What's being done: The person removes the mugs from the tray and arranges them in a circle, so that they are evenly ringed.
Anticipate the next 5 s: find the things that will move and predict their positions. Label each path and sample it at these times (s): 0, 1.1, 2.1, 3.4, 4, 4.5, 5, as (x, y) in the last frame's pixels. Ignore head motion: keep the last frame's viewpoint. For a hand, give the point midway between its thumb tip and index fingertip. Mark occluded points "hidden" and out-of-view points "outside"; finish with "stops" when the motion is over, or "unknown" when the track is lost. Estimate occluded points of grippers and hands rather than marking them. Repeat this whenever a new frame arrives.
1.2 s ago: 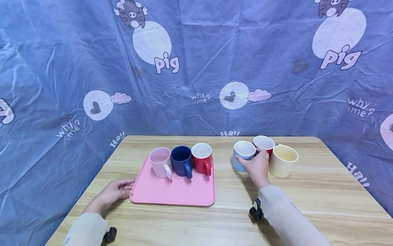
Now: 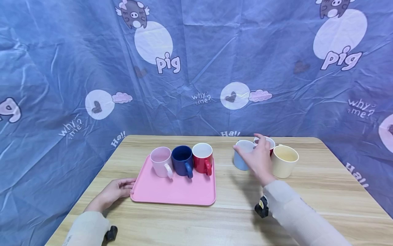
red mug with white interior: (203, 159) (203, 159) (203, 158) (208, 148) (220, 160) (238, 170) (261, 180)
right hand: (250, 141) (217, 163) (211, 170) (217, 160) (235, 171) (259, 182) (287, 193)

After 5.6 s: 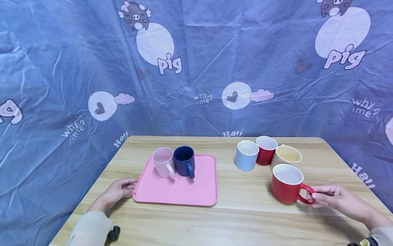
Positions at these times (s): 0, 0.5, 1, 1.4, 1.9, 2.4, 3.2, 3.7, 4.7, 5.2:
red mug with white interior: (287, 184) (293, 182) (295, 182) stops
right hand: (316, 198) (323, 198) (327, 196) (328, 194) (330, 187) (335, 163) (313, 129) (274, 123) (224, 151) (207, 165)

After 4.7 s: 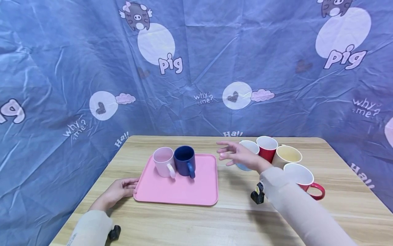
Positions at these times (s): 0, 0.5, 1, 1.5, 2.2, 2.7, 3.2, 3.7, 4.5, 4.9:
navy blue mug: (185, 161) (185, 161) (185, 161) (184, 160) (184, 160) (189, 152) (198, 149) (209, 155) (230, 168) (242, 176)
right hand: (223, 150) (207, 164) (196, 171) (190, 174) (190, 173) (195, 165) (206, 162) (218, 170) (246, 186) (261, 195)

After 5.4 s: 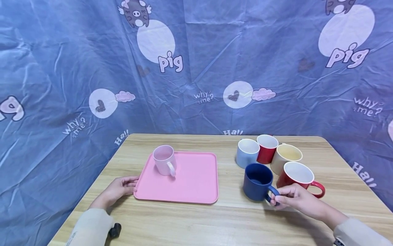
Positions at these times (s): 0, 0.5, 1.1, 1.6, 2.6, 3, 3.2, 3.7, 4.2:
navy blue mug: (258, 182) (266, 186) (270, 186) stops
right hand: (280, 203) (289, 208) (292, 207) (293, 205) (303, 199) (309, 181) (306, 167) (282, 140) (247, 133)

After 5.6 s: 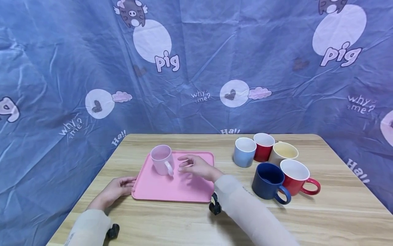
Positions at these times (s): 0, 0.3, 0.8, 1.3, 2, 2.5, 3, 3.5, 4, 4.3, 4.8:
pale pink mug: (161, 160) (161, 160) (162, 160) (162, 160) (166, 159) (179, 150) (193, 153) (207, 157) (221, 163) (229, 164) (237, 168)
right hand: (182, 166) (176, 168) (169, 172) (169, 174) (171, 172) (183, 165) (198, 169) (213, 175) (227, 181) (233, 183) (240, 187)

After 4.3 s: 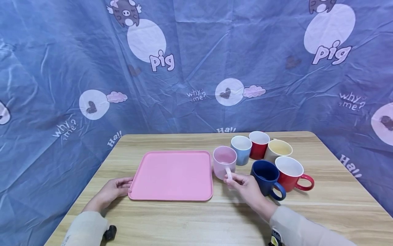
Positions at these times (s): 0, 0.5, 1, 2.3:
pale pink mug: (225, 163) (234, 166) (238, 167) (240, 166)
right hand: (230, 181) (236, 184) (241, 184) (242, 181)

